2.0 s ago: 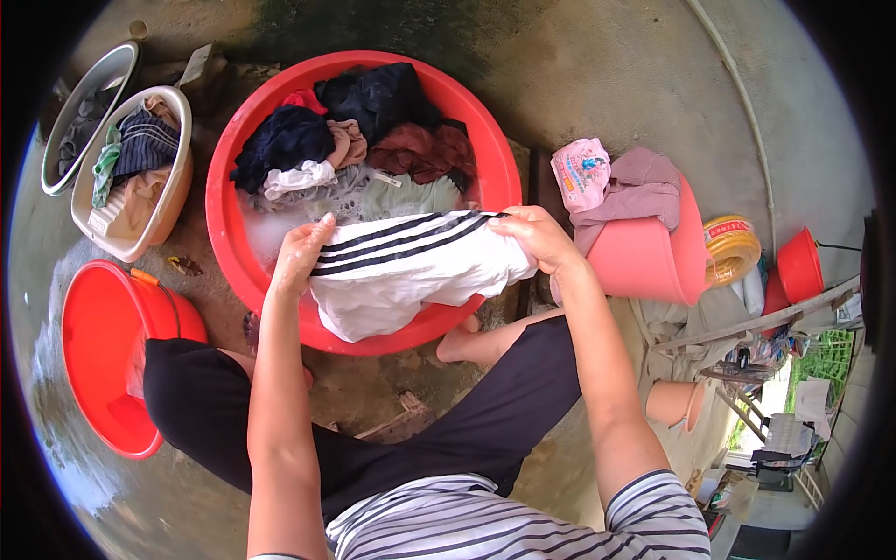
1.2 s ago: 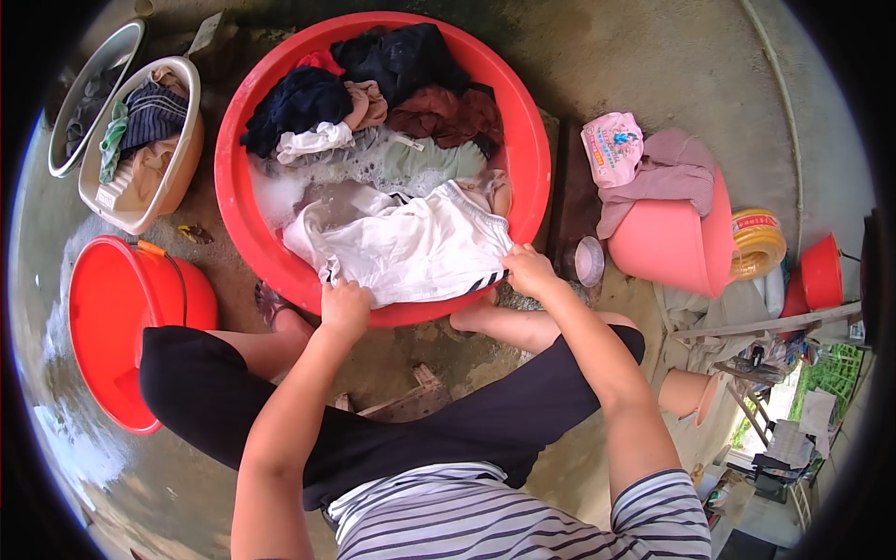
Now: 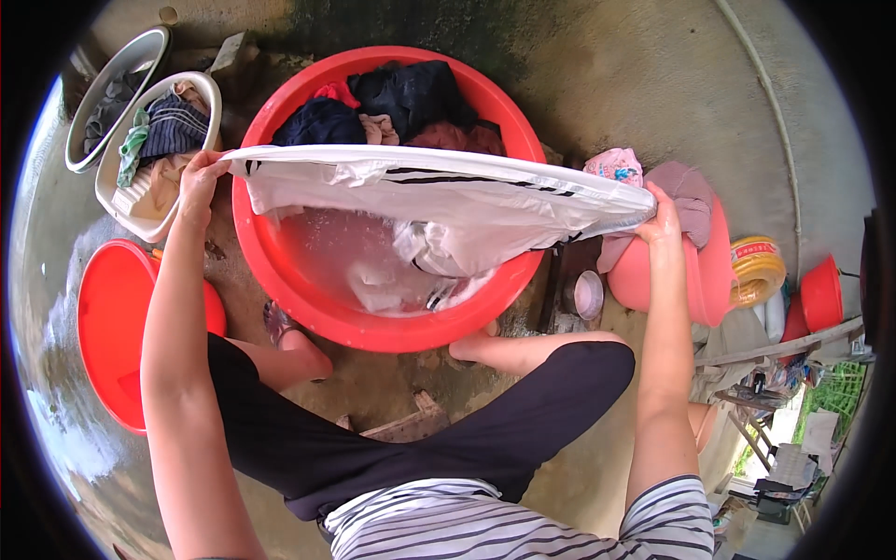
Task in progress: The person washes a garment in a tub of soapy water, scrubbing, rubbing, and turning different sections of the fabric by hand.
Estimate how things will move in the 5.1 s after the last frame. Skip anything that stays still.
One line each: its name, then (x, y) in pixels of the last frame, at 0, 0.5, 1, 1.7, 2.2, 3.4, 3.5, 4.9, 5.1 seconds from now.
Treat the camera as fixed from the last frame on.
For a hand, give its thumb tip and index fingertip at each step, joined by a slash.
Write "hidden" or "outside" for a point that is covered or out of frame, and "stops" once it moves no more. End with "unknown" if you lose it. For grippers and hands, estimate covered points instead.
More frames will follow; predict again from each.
white garment with black stripes: (448, 203) (445, 213) (407, 205) (412, 213) (446, 227) (446, 230) (445, 230) (470, 223) (467, 225)
left hand: (227, 158)/(228, 159) (228, 171)/(229, 171) (273, 197)/(265, 197) (300, 254)/(300, 255) (364, 274)/(350, 274) (349, 248)/(350, 249) (350, 246)/(352, 248) (364, 233)/(358, 237) (366, 243)/(358, 249)
right hand: (650, 180)/(631, 179) (674, 190)/(656, 196) (528, 184)/(526, 183) (483, 244)/(482, 244) (469, 265)/(470, 270) (437, 283)/(439, 281) (434, 281)/(437, 280) (544, 261)/(542, 270) (545, 260)/(547, 266)

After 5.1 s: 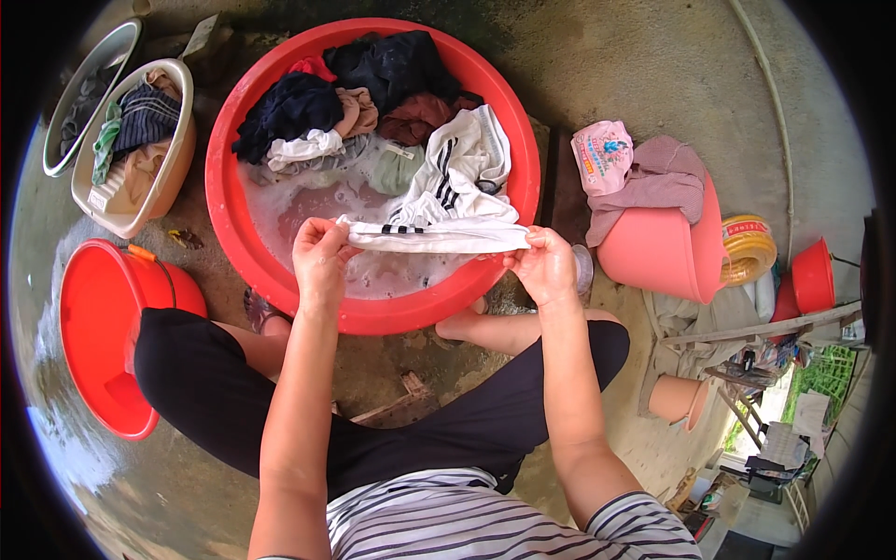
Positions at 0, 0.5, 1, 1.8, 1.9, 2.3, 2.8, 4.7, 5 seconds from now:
white garment with black stripes: (448, 199) (465, 189) (452, 185) (468, 187) (463, 184) (474, 187) (461, 190) (501, 189) (465, 193)
left hand: (341, 223)/(334, 229) (429, 232)/(429, 231) (419, 232)/(413, 224) (427, 219)/(424, 220) (423, 218)/(421, 221) (425, 227)/(424, 230) (378, 179)/(380, 181) (423, 163)/(431, 178) (377, 117)/(364, 155)
right hand: (531, 234)/(534, 241) (579, 191)/(575, 195) (560, 286)/(561, 277) (567, 245)/(566, 243) (529, 229)/(528, 229) (452, 216)/(451, 213) (478, 184)/(475, 192) (437, 114)/(430, 132) (479, 121)/(472, 153)

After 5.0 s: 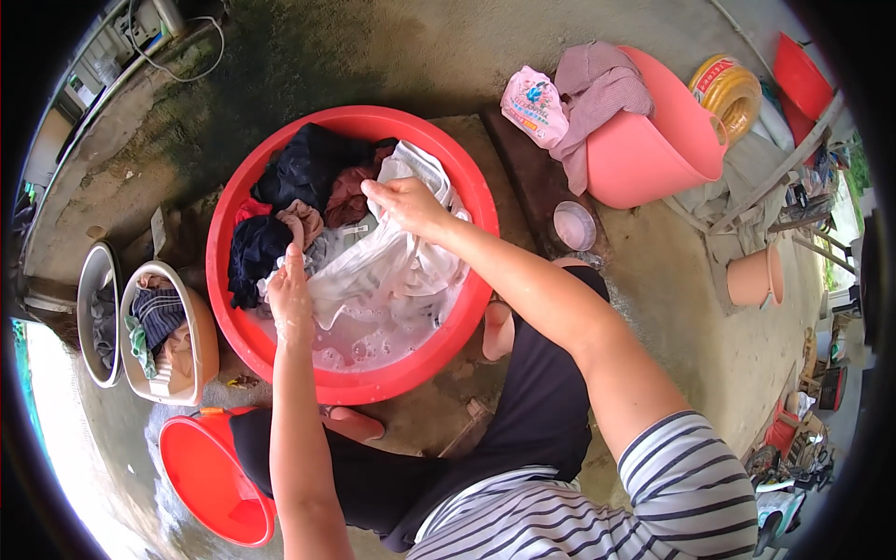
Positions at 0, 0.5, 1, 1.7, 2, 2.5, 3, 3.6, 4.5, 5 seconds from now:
white garment with black stripes: (392, 252) (395, 251) (400, 261) (379, 256) (379, 273) (387, 259) (381, 242) (416, 233) (390, 249) (393, 239)
left hand: (289, 244)/(302, 275) (339, 270)/(333, 286) (352, 264)/(357, 270) (322, 259)/(324, 261) (334, 293)/(333, 275) (297, 254)/(303, 252) (301, 268)/(305, 259) (314, 261)/(330, 254) (325, 247)/(335, 265) (315, 252)/(316, 256)
right hand: (361, 190)/(379, 215) (380, 206)/(369, 207) (384, 221)/(380, 227) (393, 194)/(389, 205) (358, 249)/(355, 252) (336, 241)/(339, 232) (279, 272)/(294, 276) (287, 257)/(299, 268) (365, 151)/(369, 191) (319, 237)/(354, 242)

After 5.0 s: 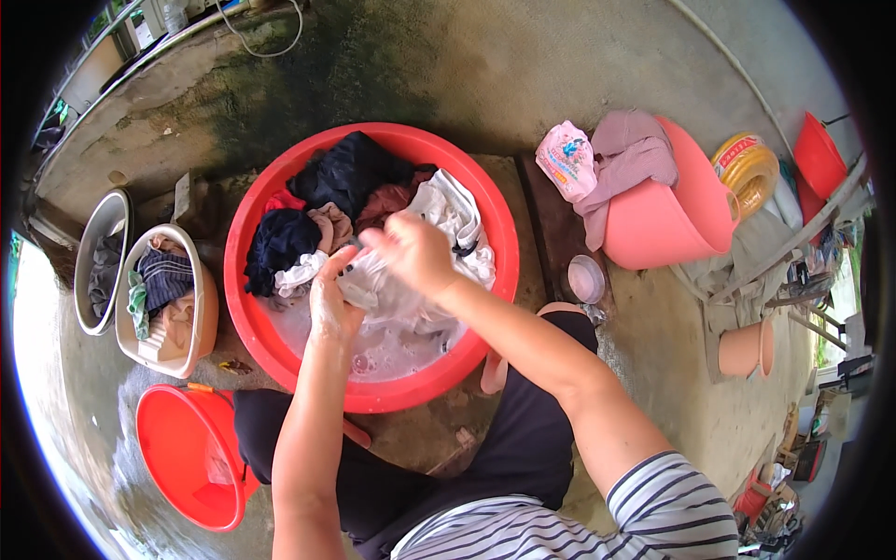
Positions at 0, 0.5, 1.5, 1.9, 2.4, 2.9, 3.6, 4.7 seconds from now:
white garment with black stripes: (427, 259) (444, 255) (434, 251) (447, 245) (431, 261) (435, 254) (408, 277) (445, 254)
left hand: (346, 256)/(347, 259) (323, 277)/(314, 285) (355, 267)/(367, 261) (336, 266)/(350, 262) (332, 262)/(350, 258) (351, 258)/(363, 262) (318, 237)/(331, 264) (362, 254)/(374, 255)
right hand: (360, 241)/(390, 254) (321, 245)/(341, 225) (344, 247)/(358, 261) (332, 249)/(341, 258) (312, 284)/(319, 288) (353, 224)/(368, 236) (402, 251)/(422, 254) (358, 216)/(373, 235)

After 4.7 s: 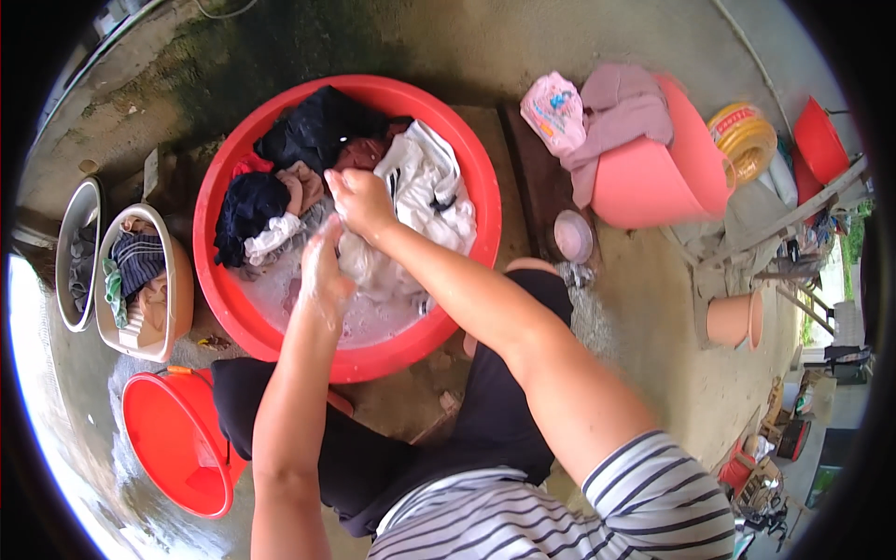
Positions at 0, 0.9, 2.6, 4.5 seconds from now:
white garment with black stripes: (417, 213) (409, 209) (433, 212) (444, 221)
left hand: (328, 217)/(340, 217) (328, 223)/(343, 222) (329, 227)/(312, 223) (298, 241)/(323, 235)
right hand: (322, 176)/(339, 196) (311, 243)/(311, 236) (326, 228)/(336, 228) (267, 292)/(281, 286)

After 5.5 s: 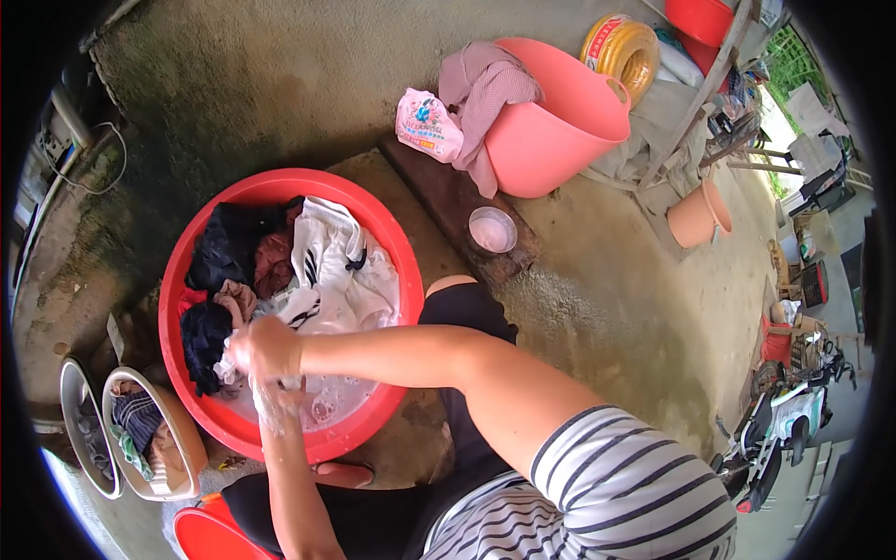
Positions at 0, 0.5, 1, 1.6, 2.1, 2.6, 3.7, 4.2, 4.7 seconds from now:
white garment with black stripes: (333, 277) (334, 287) (349, 289) (340, 279) (328, 303) (345, 275) (343, 286) (333, 299) (337, 274)
left hand: (260, 348)/(270, 340) (284, 360)/(308, 349) (294, 340)/(314, 331) (256, 363)/(269, 354) (261, 361)/(271, 354) (260, 360)/(272, 355) (251, 349)/(262, 338) (252, 338)/(238, 347) (267, 343)/(280, 332)
right hand: (238, 349)/(251, 349) (216, 324)/(246, 339) (230, 413)/(253, 406) (225, 352)/(244, 349) (226, 373)/(243, 368) (234, 330)/(251, 330) (222, 351)/(243, 354) (215, 359)/(232, 359) (245, 284)/(262, 294)

